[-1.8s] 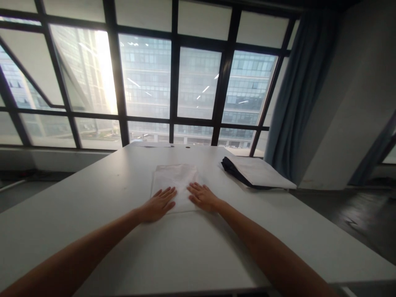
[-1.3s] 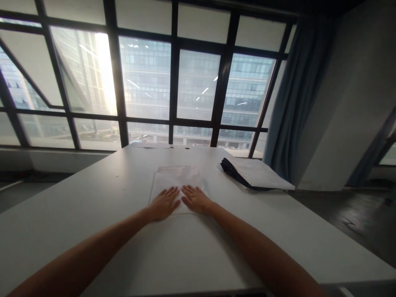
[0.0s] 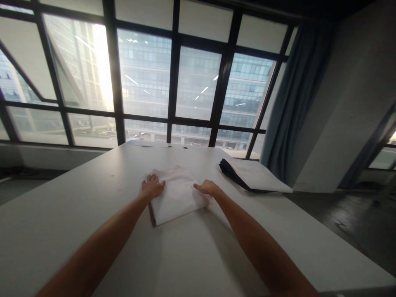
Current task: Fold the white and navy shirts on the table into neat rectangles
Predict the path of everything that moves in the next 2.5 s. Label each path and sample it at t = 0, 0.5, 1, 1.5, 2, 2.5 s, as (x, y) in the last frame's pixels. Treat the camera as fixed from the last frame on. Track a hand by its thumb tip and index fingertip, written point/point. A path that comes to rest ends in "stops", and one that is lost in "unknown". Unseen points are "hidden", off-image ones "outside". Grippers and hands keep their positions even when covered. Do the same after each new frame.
white shirt: (177, 195) (192, 181) (249, 158) (252, 172) stops
left hand: (164, 182)/(157, 177) (162, 184)/(162, 181) (164, 186)/(163, 181) (165, 184)/(163, 179) (176, 187)/(172, 180) (175, 187)/(173, 181)
right hand: (193, 185)/(202, 187) (208, 162)/(211, 160) (266, 144)/(269, 145) (207, 173)/(211, 169) (181, 187)/(185, 181) (181, 187)/(185, 181)

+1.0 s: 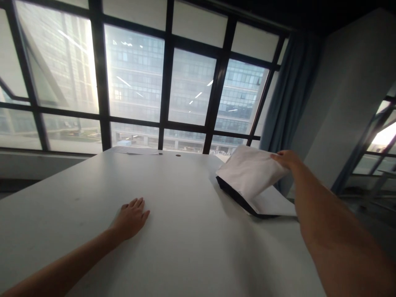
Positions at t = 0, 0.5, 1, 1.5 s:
white shirt: (251, 172) (257, 193) stops
left hand: (147, 212)/(147, 204) (148, 210)/(146, 201) (162, 214)/(158, 202) (161, 215)/(159, 203)
right hand: (269, 156)/(272, 157) (202, 193)/(207, 187) (169, 213)/(175, 202) (169, 214)/(174, 204)

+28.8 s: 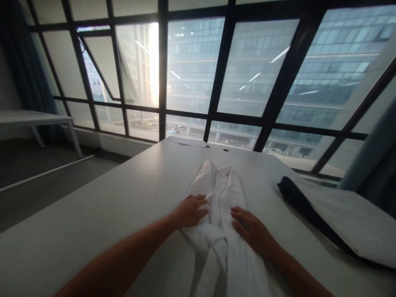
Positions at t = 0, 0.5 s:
left hand: (207, 212)/(209, 201) (208, 212)/(209, 210)

